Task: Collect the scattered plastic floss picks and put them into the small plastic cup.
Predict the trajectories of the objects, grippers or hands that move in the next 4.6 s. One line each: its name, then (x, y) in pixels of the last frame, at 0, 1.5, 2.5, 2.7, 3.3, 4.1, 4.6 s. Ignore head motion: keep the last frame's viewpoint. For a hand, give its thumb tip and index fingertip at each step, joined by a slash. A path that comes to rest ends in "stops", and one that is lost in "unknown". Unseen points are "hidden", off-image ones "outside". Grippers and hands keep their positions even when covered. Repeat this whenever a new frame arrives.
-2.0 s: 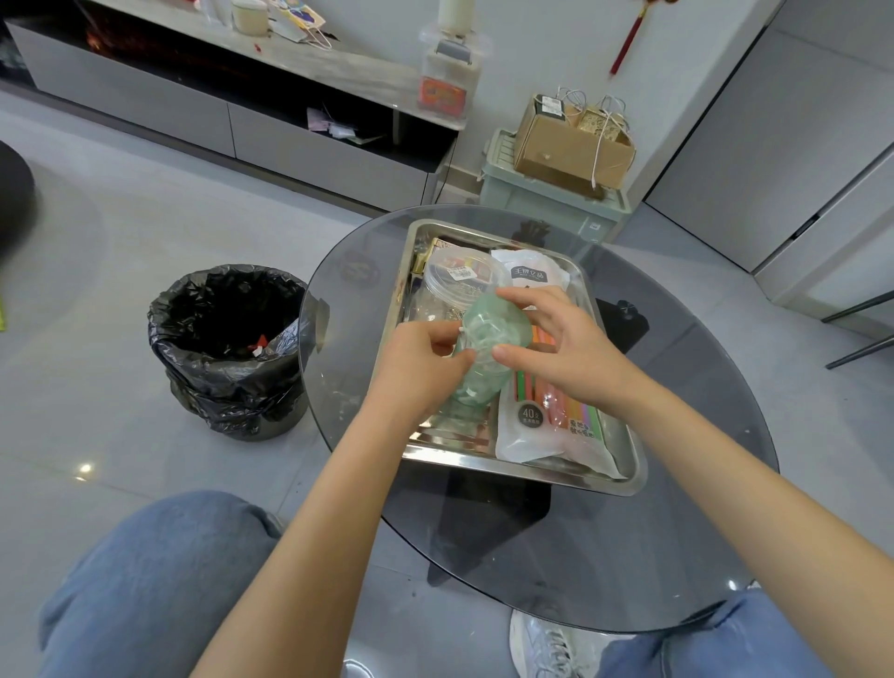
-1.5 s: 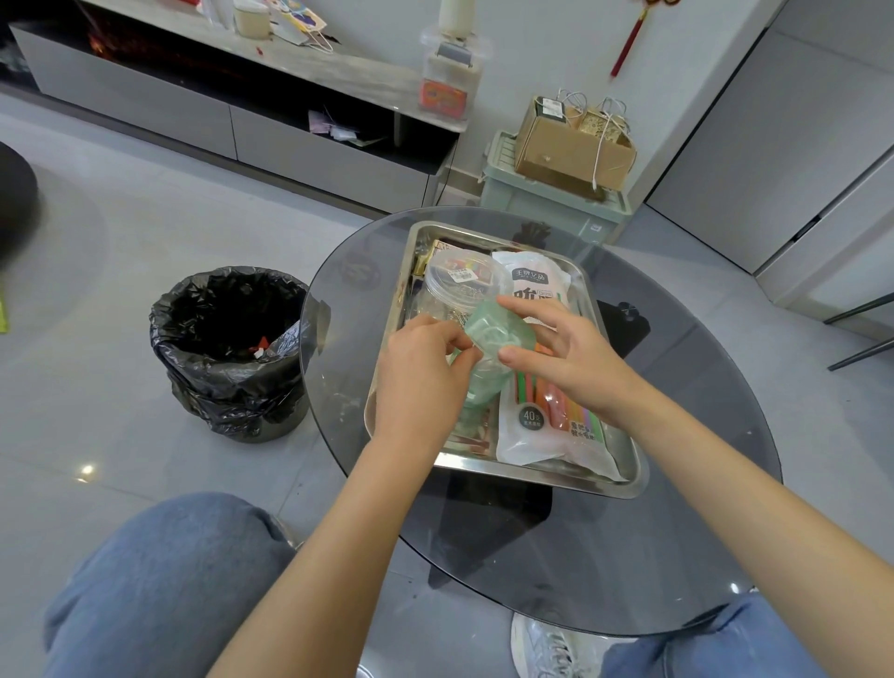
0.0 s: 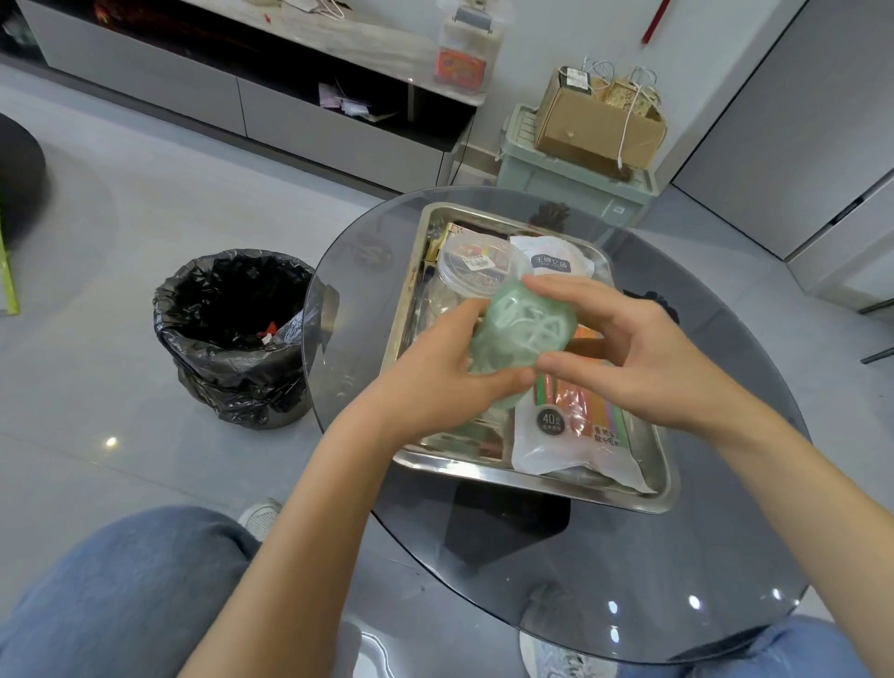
green translucent floss pick cup: (520, 335) (539, 347) (550, 335) (541, 333) (526, 312) (536, 333) (548, 337)
left hand: (541, 368)/(523, 305) (546, 315)/(561, 298) (580, 346)/(551, 265) (569, 329)/(559, 236) (570, 299)/(549, 217) (558, 393)/(550, 308) (575, 395)/(554, 319)
right hand: (536, 359)/(518, 282) (573, 325)/(547, 265) (588, 321)/(560, 267) (578, 310)/(553, 259) (509, 372)/(554, 253) (560, 352)/(532, 266) (572, 363)/(538, 273)

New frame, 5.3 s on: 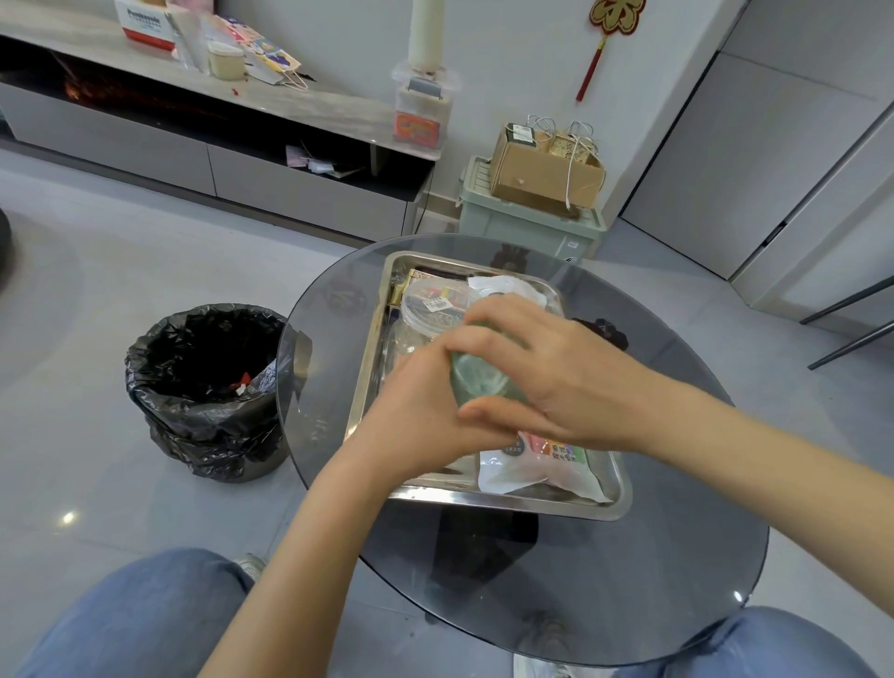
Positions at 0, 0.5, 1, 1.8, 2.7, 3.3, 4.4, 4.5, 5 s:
green translucent floss pick cup: (483, 377) (463, 362) (463, 381) (482, 357) (436, 381) (439, 381) (609, 405) (613, 401) (616, 383)
stainless steel tray: (482, 384) (482, 384) (482, 384) (482, 384) (482, 384) (486, 383) (649, 413) (652, 410) (652, 391)
pack of colorful straws: (532, 396) (532, 396) (532, 396) (532, 396) (532, 396) (532, 396) (702, 422) (706, 418) (707, 400)
clear plastic jar with lid: (430, 319) (430, 319) (430, 319) (430, 319) (430, 319) (430, 319) (617, 348) (623, 345) (626, 332)
flat yellow and pink packet: (420, 282) (420, 282) (420, 282) (420, 282) (420, 282) (420, 282) (574, 309) (579, 306) (577, 295)
left hand: (515, 429)/(507, 360) (503, 391)/(480, 330) (504, 408)/(471, 327) (516, 435)/(487, 302) (402, 370)/(354, 319) (371, 381)/(398, 344) (557, 392)/(567, 369) (562, 389)/(573, 368) (567, 374)/(583, 352)
right hand: (459, 390)/(447, 336) (438, 319)/(443, 314) (440, 332)/(405, 310) (476, 424)/(488, 294) (408, 408)/(436, 335) (596, 387)/(579, 362) (746, 429)/(731, 402) (750, 425)/(731, 402) (747, 407)/(740, 383)

